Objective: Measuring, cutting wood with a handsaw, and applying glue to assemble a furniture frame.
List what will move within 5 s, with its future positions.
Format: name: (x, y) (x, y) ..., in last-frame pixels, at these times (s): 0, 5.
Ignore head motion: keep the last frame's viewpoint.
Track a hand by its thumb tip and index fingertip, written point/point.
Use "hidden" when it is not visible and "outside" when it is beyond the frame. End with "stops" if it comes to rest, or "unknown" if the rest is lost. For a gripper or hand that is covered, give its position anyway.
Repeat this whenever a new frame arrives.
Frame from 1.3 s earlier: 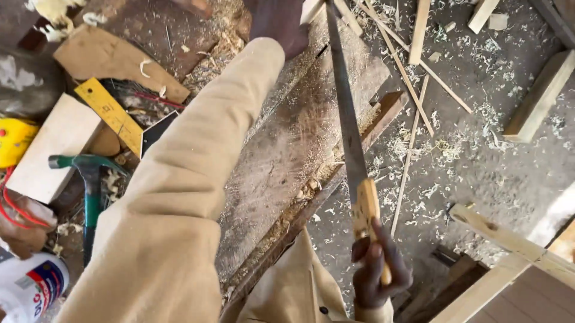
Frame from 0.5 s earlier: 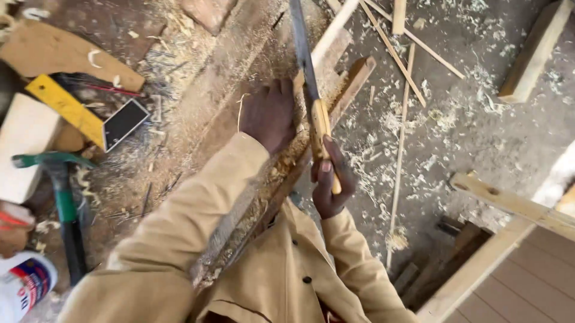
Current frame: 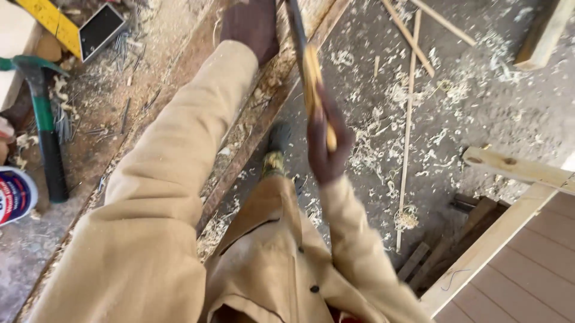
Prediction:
handsaw with wooden handle: (297, 27) (242, 132)
right hand: (322, 113)/(322, 90) (286, 227)/(283, 204)

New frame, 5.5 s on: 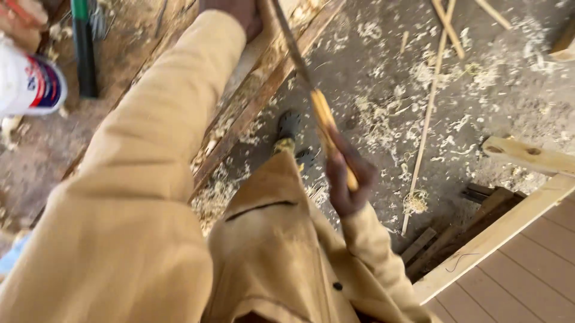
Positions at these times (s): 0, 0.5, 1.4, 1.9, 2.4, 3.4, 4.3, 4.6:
handsaw with wooden handle: (295, 54) (291, 57) (284, 6) outside outside stops
wood block with angled ends: hidden hidden (238, 44) (150, 98) (155, 84) (181, 80) (171, 85) (178, 77)
right hand: (342, 155)/(337, 131) (340, 165)/(336, 142) (332, 126)/(327, 97) outside outside outside (1, 5)/outside outside

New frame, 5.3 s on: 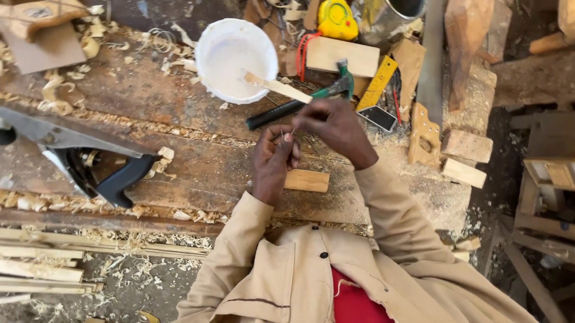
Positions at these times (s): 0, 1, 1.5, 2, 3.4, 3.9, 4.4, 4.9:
green and black claw hammer: (301, 103) (310, 106) (348, 140) (316, 214) (362, 232) (361, 231) (353, 223) (365, 209)
steel nail: (292, 132) (254, 152) (268, 176) (272, 177) hidden (275, 182) stops
left hand: (289, 136)/(294, 131) (251, 153)/(256, 148) (268, 179)/(269, 179) (271, 178)/(272, 176) (315, 188)/(314, 186) (326, 182)/(317, 180) (327, 184)/(319, 182) (327, 189)/(319, 181)
right hand: (296, 121)/(300, 124) (330, 105)/(331, 118) (348, 113)/(348, 116) (315, 244)/(319, 226) (362, 256)/(354, 248) (360, 259)/(354, 248) (355, 245)/(355, 246) (361, 226)/(363, 230)

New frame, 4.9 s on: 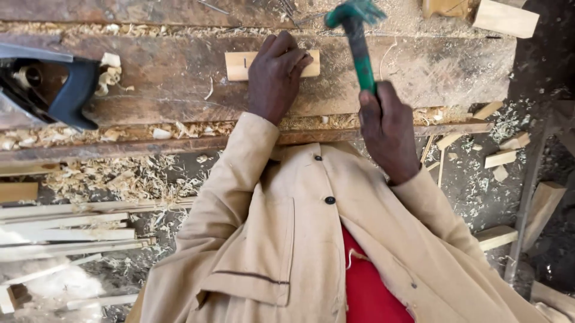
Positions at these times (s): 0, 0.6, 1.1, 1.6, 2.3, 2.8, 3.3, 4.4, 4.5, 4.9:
wood block with angled ends: (272, 65) (223, 67) (182, 87) (175, 90) (174, 59) (170, 48) (175, 44) (192, 49) stops
wooden glue spreader stick: outside outside outside outside outside outside (224, 34) (231, 4) (228, 12) (234, 21)
steel nail: (244, 63) (207, 44) (127, 93) (125, 106) hidden hidden hidden hidden hidden hidden
left hand: (316, 59)/(304, 51) (259, 78)/(224, 72) (187, 110)/(157, 78) (172, 105)/(149, 72) (145, 76)/(143, 33) (126, 59)/(139, 16) (135, 55)/(142, 17) (146, 56)/(164, 17) stops
right hand: (362, 88)/(366, 98) outside outside unknown

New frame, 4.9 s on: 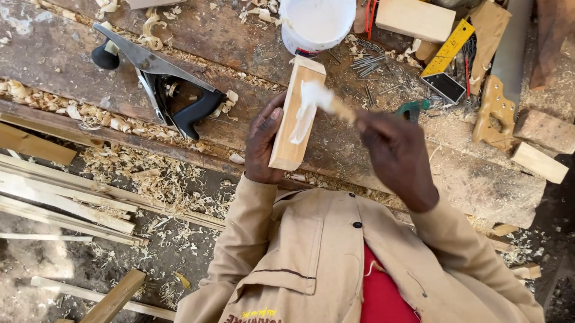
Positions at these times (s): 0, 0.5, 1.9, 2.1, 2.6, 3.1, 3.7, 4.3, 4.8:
wood block with angled ends: (297, 114) (296, 112) (301, 119) (297, 119) (299, 116) (304, 117) (293, 103) (287, 101) (293, 100)
wooden glue spreader stick: (341, 109) (333, 102) (336, 111) (350, 101) (329, 136) (351, 103) (318, 146) (326, 143) (328, 117)
left hand: (275, 112)/(289, 88) (277, 111)/(291, 90) (281, 118)/(296, 96) (277, 118)/(294, 96) (280, 115)/(293, 92) (283, 117)/(296, 96) (276, 102)/(283, 80) stops
right hand: (354, 129)/(345, 126) (354, 122)/(347, 121) (361, 119)/(355, 111) (364, 121)/(357, 111) (354, 137)/(345, 128) (361, 125)/(351, 116) (341, 145)/(334, 136) (345, 145)/(336, 139) (342, 133)/(336, 123)

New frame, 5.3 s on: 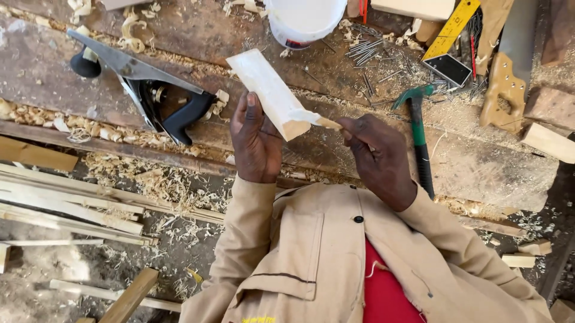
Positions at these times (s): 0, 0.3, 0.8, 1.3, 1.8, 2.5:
wood block with angled ends: (269, 94) (263, 90) (259, 92) (253, 90) stops
wooden glue spreader stick: (328, 123) (334, 111) (339, 112) (330, 122) stops
left hand: (251, 98)/(256, 82) (246, 102)/(250, 89) (242, 105)/(245, 92) (237, 102)/(241, 87) (234, 106)/(237, 95) (233, 102)/(239, 86)
right hand: (345, 132)/(339, 118) (352, 127)/(342, 107) (354, 127)/(343, 110) (354, 126)/(339, 109) (342, 133)/(334, 119) (352, 125)/(341, 106)

